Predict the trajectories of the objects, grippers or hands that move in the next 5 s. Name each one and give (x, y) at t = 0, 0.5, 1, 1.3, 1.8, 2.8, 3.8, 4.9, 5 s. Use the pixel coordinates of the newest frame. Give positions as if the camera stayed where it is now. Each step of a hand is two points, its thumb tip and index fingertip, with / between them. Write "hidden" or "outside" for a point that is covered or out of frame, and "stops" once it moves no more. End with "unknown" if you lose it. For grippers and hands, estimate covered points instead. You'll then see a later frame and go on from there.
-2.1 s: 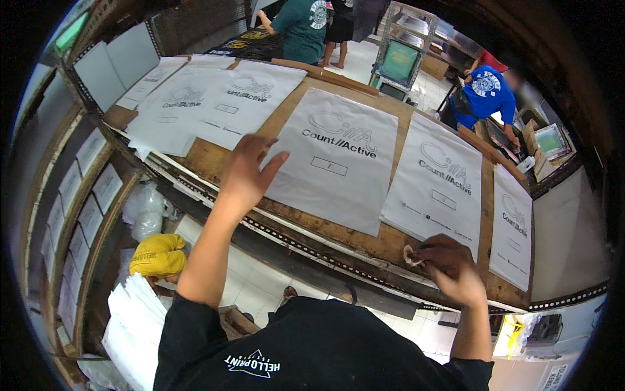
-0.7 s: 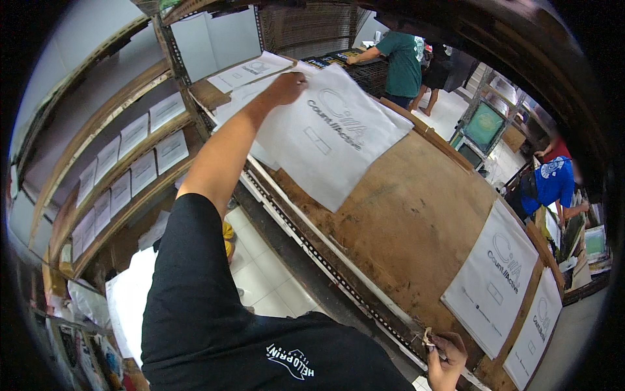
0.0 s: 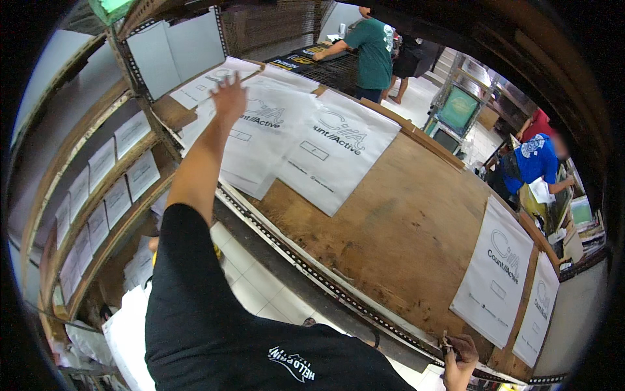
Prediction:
white printed Count//Active bag: (329, 147) (331, 144) (342, 146) (394, 197) (409, 223) stops
small ink-stained rag: (446, 343) (444, 342) (442, 344) (444, 347) (454, 356) (453, 340) (374, 355) (341, 349) (343, 350)
translucent plastic solvent bottle: hidden hidden hidden hidden hidden hidden outside (280, 377) (288, 376)
left hand: (246, 90)/(238, 84) (347, 194)/(349, 166) (337, 164)/(346, 152) (421, 254)/(417, 230) (411, 293)/(406, 263) (365, 317)/(365, 267) (319, 361)/(308, 350) (289, 383)/(252, 373) (300, 381)/(260, 368)
right hand: (447, 348)/(447, 340) (444, 351)/(446, 343) (445, 353)/(446, 344) (446, 355)/(447, 345) (455, 363)/(457, 353) (454, 348)/(455, 335) (381, 360)/(377, 351) (350, 353)/(342, 346) (350, 354)/(342, 346)

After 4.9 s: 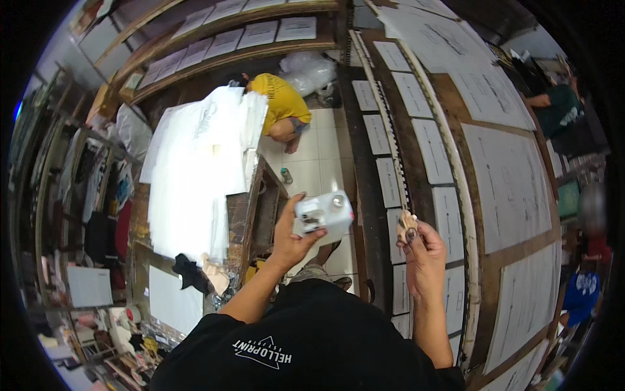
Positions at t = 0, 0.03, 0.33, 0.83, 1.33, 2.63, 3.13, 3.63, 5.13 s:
small ink-stained rag: (407, 225) (409, 226) (411, 239) (402, 245) (399, 239) (386, 238) (389, 231) (385, 229) (398, 272)
translucent plastic solvent bottle: (324, 214) (334, 217) (372, 242) (371, 247) (367, 240) (347, 234) (365, 217) (365, 212) (222, 201)
left hand: (321, 231)/(298, 196) (333, 236)/(311, 196) (363, 263)/(364, 209) (361, 267)/(368, 214) (361, 262)/(366, 209) (356, 254)/(366, 205) (367, 238)/(382, 190) (363, 233)/(382, 188) (220, 202)/(205, 202)
right hand: (412, 235)/(410, 223) (411, 234)/(410, 223) (413, 253)/(415, 239) (409, 259)/(408, 246) (408, 254)/(406, 239) (391, 247)/(390, 236) (392, 235)/(388, 226) (387, 234)/(382, 225) (402, 276)/(397, 265)

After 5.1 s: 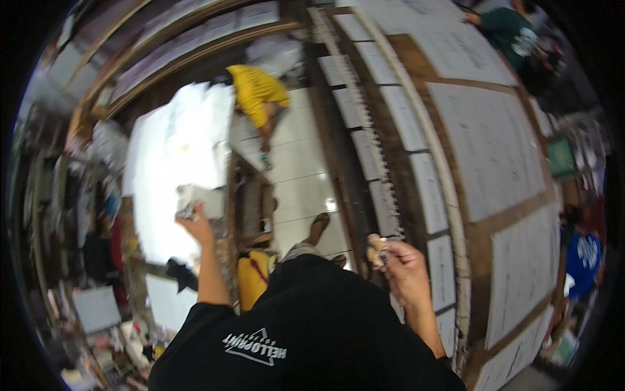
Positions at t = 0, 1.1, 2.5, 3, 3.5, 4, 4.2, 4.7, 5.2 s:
small ink-stained rag: (377, 250) (451, 95) (492, 185) (449, 97) (470, 151) (483, 209) (495, 169) (457, 102) (445, 94)
left hand: (197, 203)/(184, 206) (440, 165)/(438, 112) (442, 164)/(446, 112) (442, 163)/(441, 111) (439, 163)/(443, 109) (439, 162)/(443, 110) (441, 162)/(443, 109) (442, 163)/(440, 112) (441, 163)/(438, 112)
right hand: (382, 254)/(375, 243) (462, 103)/(454, 97) (496, 192)/(491, 184) (464, 103)/(453, 98) (483, 162)/(470, 156) (492, 222)/(482, 212) (502, 176)/(498, 167) (458, 96)/(456, 94) (455, 101)/(452, 92)

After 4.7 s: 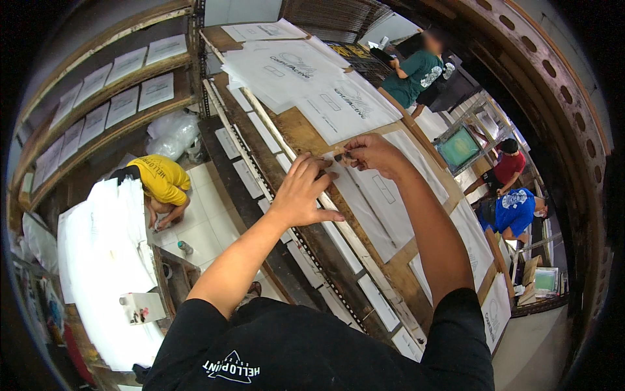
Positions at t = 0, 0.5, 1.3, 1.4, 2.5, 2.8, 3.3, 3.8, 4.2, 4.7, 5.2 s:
small ink-stained rag: (345, 158) (332, 155) (373, 214) (377, 223) (336, 154) (341, 168) (387, 244) (389, 209) (294, 228) (224, 339) (178, 381)
left hand: (343, 221)/(331, 176) (342, 222)/(329, 177) (339, 221)/(331, 172) (338, 220)/(331, 172) (340, 221)/(329, 174) (339, 219)/(329, 174) (337, 219)/(329, 174) (326, 232)/(301, 184) (281, 338)/(273, 325) (241, 353)/(235, 349) (227, 384)/(228, 380)
right hand: (344, 153)/(343, 151) (343, 159)/(338, 151) (382, 222)/(376, 216) (387, 229)/(380, 223) (342, 154)/(339, 152) (348, 164)/(343, 162) (394, 243)/(389, 239) (397, 214)/(382, 201) (305, 229)/(293, 225) (224, 339)/(224, 335) (177, 382)/(177, 380)

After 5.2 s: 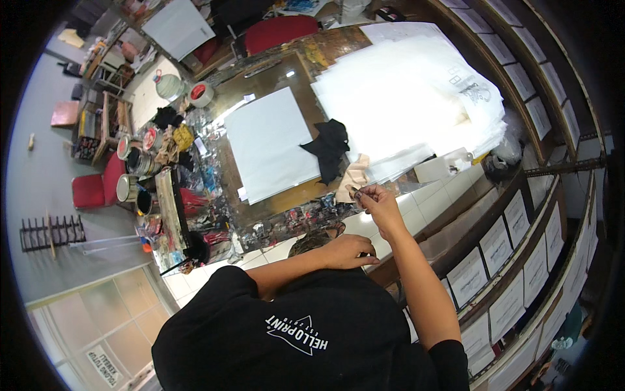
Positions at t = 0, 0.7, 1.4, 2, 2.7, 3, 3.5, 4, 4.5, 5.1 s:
small ink-stained rag: (357, 195) (377, 203) (370, 209) (364, 208) (354, 198) hidden hidden hidden hidden hidden
clean cream cloth piece: (352, 180) (352, 180) (352, 180) (351, 187) (345, 167) (379, 184) (450, 289) (454, 354) (445, 357) (453, 339)
left hand: (375, 264)/(370, 259) (323, 152)/(319, 145) (353, 175)/(351, 172) (354, 180)/(352, 174) (334, 135)/(345, 134) (377, 158)/(387, 162) (460, 256)/(463, 252) (430, 335)/(427, 333) (363, 213)/(361, 201) (347, 198)/(347, 196)
right hand: (358, 195)/(358, 194) (374, 204)/(378, 202) (373, 216)/(377, 215) (363, 212)/(366, 209) (358, 206)/(361, 199) (389, 213)/(394, 189) (445, 314)/(447, 308) (455, 355)/(458, 353) (446, 360)/(450, 357) (455, 340)/(457, 337)

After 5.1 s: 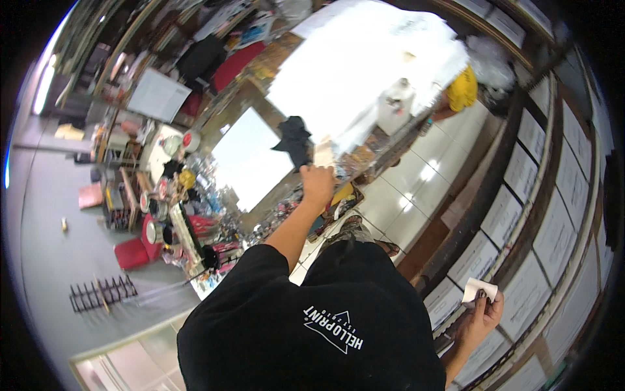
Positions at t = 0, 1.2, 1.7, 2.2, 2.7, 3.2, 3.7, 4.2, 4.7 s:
clean cream cloth piece: (479, 290) (498, 322) (593, 283) (585, 233) (538, 323) (591, 239) (549, 304) (589, 236) (589, 239)
left hand: (328, 179)/(329, 178) (377, 149)/(374, 136) (567, 286)/(591, 247) (558, 271)/(590, 232) (557, 276)/(591, 240) (556, 272)/(588, 240) (556, 272)/(587, 239) (556, 266)/(587, 234) (555, 265)/(584, 239)
right hand: (483, 292)/(485, 287) (489, 333)/(503, 319) (586, 305)/(593, 288) (582, 251)/(582, 241) (531, 337)/(537, 324) (589, 260)/(590, 248) (538, 323)/(548, 303) (586, 253)/(589, 241) (584, 255)/(587, 242)

